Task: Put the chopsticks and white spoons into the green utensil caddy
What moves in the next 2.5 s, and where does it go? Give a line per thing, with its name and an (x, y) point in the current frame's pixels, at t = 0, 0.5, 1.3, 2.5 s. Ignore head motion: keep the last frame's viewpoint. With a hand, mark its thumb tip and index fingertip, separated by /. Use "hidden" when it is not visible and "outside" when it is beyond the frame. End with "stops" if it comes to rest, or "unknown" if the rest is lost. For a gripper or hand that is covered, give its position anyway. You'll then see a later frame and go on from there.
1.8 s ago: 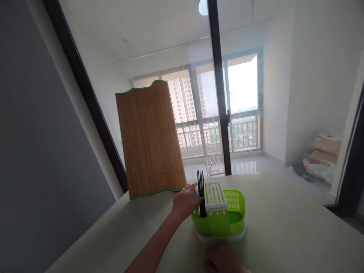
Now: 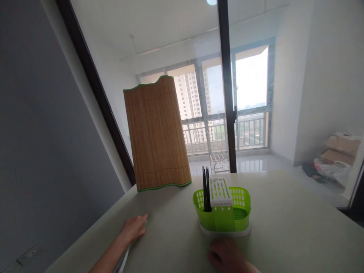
pair of black chopsticks: (207, 190) (207, 190) (206, 191) (164, 174)
left hand: (146, 231)/(147, 224) (149, 221)/(145, 218) (215, 174)/(210, 173) (172, 163)/(167, 177)

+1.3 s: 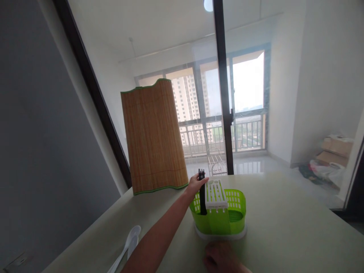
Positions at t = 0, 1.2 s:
pair of black chopsticks: (202, 193) (159, 176)
left hand: (211, 176)/(207, 175) (167, 165)/(162, 180)

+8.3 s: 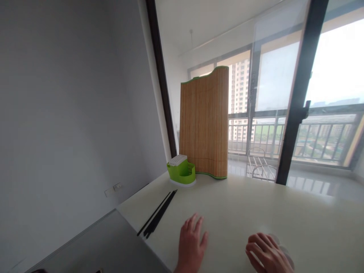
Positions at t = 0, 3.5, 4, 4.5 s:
green utensil caddy: (181, 172) (199, 177) (252, 194) (265, 197)
left hand: (202, 231)/(203, 216) (214, 181)/(215, 181) (279, 204)/(281, 207) (271, 211)/(273, 205)

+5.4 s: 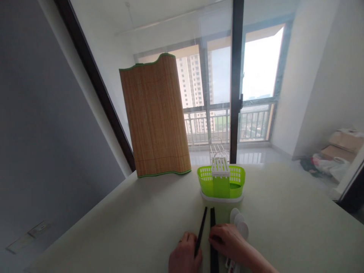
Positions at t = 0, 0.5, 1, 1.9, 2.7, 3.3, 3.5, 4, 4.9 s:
pair of black chopsticks: (201, 234) (193, 227) (216, 218) (201, 229) (208, 164) (209, 166) (207, 168) stops
pair of black chopsticks: (212, 239) (212, 239) (212, 239) (212, 239) (212, 239) (212, 239) (212, 239) (212, 239) (203, 240)
left hand: (195, 250)/(197, 244) (188, 237)/(190, 240) (211, 234)/(213, 234) (204, 237)/(204, 236) (212, 167)/(209, 168) (209, 169)/(207, 172) (208, 172)/(205, 177) (203, 184)/(205, 184) (200, 230)/(199, 227)
right hand: (214, 240)/(213, 245) (211, 239)/(208, 238) (211, 230)/(205, 228) (206, 251)/(204, 250) (202, 241)/(202, 236) (204, 233)/(201, 236) (202, 241)/(202, 240) (211, 244)/(208, 248) (211, 243)/(212, 248)

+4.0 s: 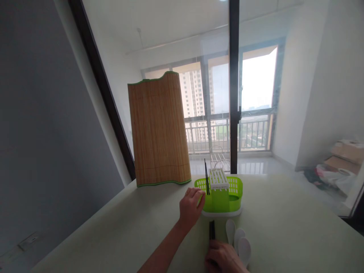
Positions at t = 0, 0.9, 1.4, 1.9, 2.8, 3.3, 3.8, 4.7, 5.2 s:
pair of black chopsticks: (211, 235) (203, 256) (172, 255) (182, 236) (200, 238) (197, 173) (204, 178) stops
pair of black chopsticks: (214, 235) (214, 235) (214, 235) (214, 235) (214, 235) (214, 235) (214, 235) (207, 253) (166, 262)
left hand: (203, 195)/(205, 195) (199, 246)/(199, 243) (184, 239)/(187, 238) (183, 233)/(188, 236) (198, 236)/(203, 235) (196, 168)/(197, 168) (205, 175)/(204, 173) (207, 241)/(204, 244) (185, 237)/(190, 242)
right hand: (211, 264)/(207, 268) (211, 262)/(212, 268) (210, 262)/(211, 268) (210, 260)/(206, 260) (208, 263)/(206, 265) (212, 261)/(202, 255) (212, 260)/(202, 258) (209, 262)/(205, 267) (210, 258)/(206, 264)

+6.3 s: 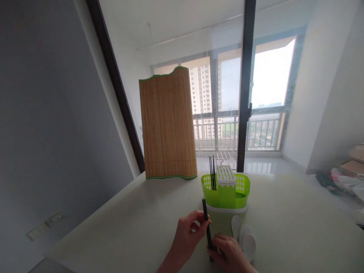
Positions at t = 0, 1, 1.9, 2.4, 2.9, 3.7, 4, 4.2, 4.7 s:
pair of black chopsticks: (208, 229) (209, 173) stops
white plastic spoon: (236, 227) (236, 227) (236, 227) (232, 227) (198, 178) (206, 175) stops
left hand: (209, 221)/(211, 220) (210, 170)/(209, 169) (230, 224)/(230, 219) (229, 220)/(230, 222) (193, 172)/(193, 172) (205, 172)/(204, 172) (203, 175)/(201, 171) (213, 202)/(214, 200) (243, 234)/(242, 227)
right hand: (212, 251)/(213, 256) (211, 248)/(210, 253) (214, 262)/(212, 268) (208, 258)/(209, 264) (213, 248)/(210, 251) (211, 249)/(215, 258) (211, 249)/(214, 258) (207, 254)/(213, 264) (203, 261)/(217, 271)

